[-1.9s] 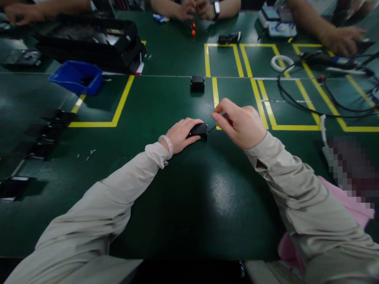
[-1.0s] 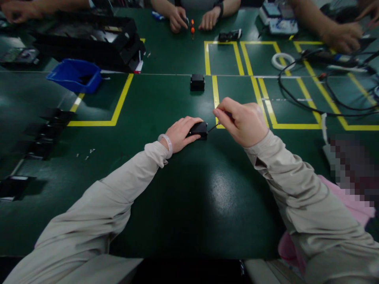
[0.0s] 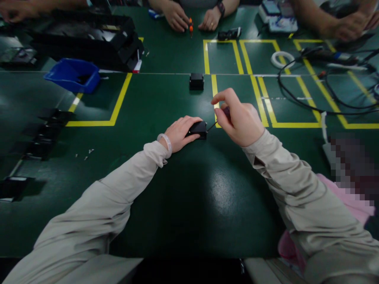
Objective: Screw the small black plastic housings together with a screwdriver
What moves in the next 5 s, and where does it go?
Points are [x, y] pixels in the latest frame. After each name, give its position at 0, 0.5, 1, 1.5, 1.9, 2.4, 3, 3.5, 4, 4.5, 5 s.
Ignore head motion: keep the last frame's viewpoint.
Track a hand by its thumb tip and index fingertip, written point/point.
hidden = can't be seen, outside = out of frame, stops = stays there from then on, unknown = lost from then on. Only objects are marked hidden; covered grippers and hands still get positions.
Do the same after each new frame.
right hand: [218, 112]/[214, 105] [218, 112]/[214, 108] [217, 112]/[214, 110] [215, 112]/[213, 109] [215, 112]/[213, 110] [215, 113]/[213, 112] [214, 114]/[212, 114] [214, 114]/[212, 114] [214, 114]/[212, 113] [214, 114]/[212, 114] [213, 112]/[215, 111]

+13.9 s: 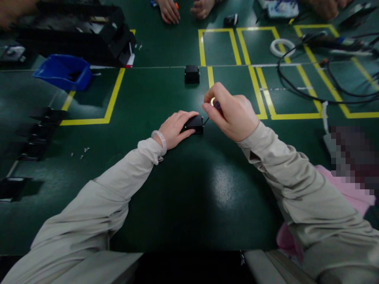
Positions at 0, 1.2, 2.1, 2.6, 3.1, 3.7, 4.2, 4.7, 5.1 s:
right hand: [205, 106]/[206, 103] [208, 105]/[206, 101] [212, 101]/[208, 97] [211, 102]/[207, 98] [211, 102]/[207, 100] [211, 103]/[206, 98] [210, 103]/[206, 101] stops

